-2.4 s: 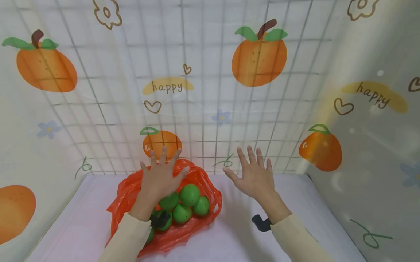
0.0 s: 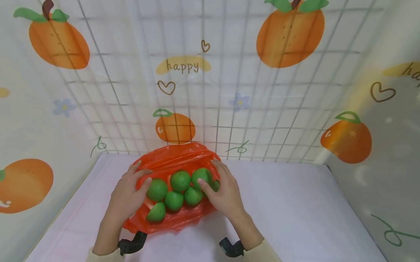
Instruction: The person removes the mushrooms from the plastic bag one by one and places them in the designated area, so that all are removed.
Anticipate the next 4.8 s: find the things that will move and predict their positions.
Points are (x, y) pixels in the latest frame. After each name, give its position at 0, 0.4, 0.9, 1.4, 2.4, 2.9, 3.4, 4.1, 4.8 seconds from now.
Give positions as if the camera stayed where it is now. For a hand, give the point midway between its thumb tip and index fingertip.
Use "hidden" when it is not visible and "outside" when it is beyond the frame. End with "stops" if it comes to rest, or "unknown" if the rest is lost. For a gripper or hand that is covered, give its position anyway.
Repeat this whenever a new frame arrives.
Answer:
green-capped toy mushroom: (201, 178) (201, 178) (201, 178) (201, 178) (203, 177) (205, 175) (210, 171) (220, 167) (235, 162)
left hand: (168, 174) (162, 174) (157, 173) stops
right hand: (218, 168) (215, 170) (213, 173) (214, 175) (217, 173) (220, 172) (226, 169) (237, 164) (253, 160)

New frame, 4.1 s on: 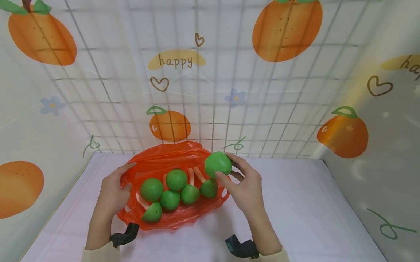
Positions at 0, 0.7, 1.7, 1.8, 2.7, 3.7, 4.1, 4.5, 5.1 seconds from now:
green-capped toy mushroom: (217, 165) (233, 161) (262, 159) (263, 160) (260, 171) (269, 176) (230, 223) stops
right hand: (234, 162) (250, 158) (277, 156) (278, 157) (274, 166) (284, 171) (280, 175) (279, 175) (280, 171)

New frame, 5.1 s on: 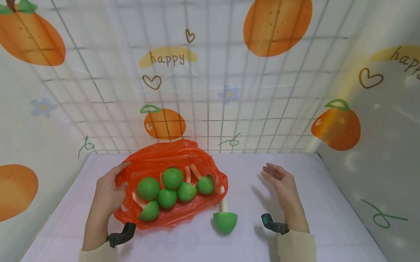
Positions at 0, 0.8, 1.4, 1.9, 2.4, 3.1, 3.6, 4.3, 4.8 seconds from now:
green-capped toy mushroom: (173, 178) (173, 178) (173, 178) (173, 178) (172, 178) (179, 176) (194, 175) (240, 157) (253, 163)
right hand: (275, 166) (243, 158) (200, 168) (191, 170) (188, 172) (195, 170) (213, 169) (261, 154) (273, 159)

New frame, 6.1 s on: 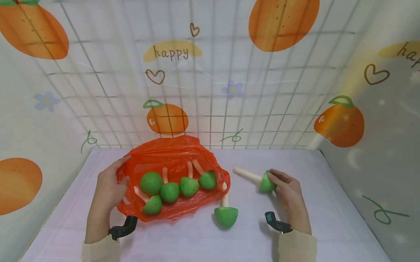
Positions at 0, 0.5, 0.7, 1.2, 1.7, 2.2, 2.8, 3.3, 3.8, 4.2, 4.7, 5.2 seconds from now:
green-capped toy mushroom: (226, 213) (226, 213) (226, 213) (226, 213) (226, 213) (226, 213) (226, 213) (223, 214) (225, 213) (233, 208) (248, 201) (254, 200)
right hand: (279, 169) (281, 170) (281, 170) (282, 170) (287, 163) (273, 163) (245, 188) (237, 201) (239, 204) (247, 200) (261, 193) (267, 192)

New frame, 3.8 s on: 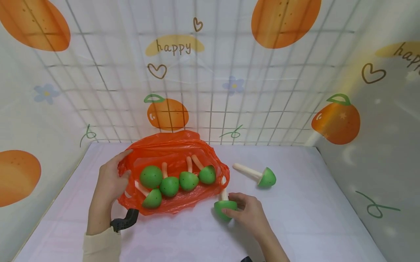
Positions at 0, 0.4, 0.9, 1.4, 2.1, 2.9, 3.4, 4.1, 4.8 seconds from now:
green-capped toy mushroom: (225, 206) (233, 202) (247, 194) (253, 194) (258, 193) (259, 194) (253, 194) stops
right hand: (238, 199) (245, 195) (260, 189) (265, 188) (271, 187) (272, 188) (272, 177) (224, 160) (180, 165)

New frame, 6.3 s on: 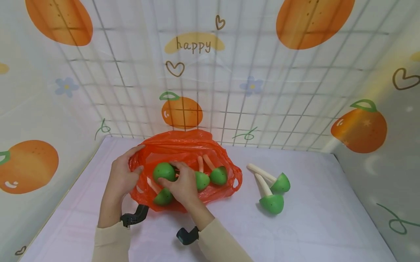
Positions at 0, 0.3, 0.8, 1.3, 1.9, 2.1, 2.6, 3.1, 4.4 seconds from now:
green-capped toy mushroom: (164, 173) (170, 174) (183, 169) (206, 162) (233, 156) (242, 153) (273, 151) (285, 156) (290, 167)
right hand: (180, 168) (186, 168) (200, 163) (225, 158) (252, 151) (262, 149) (290, 148) (302, 153) (308, 162)

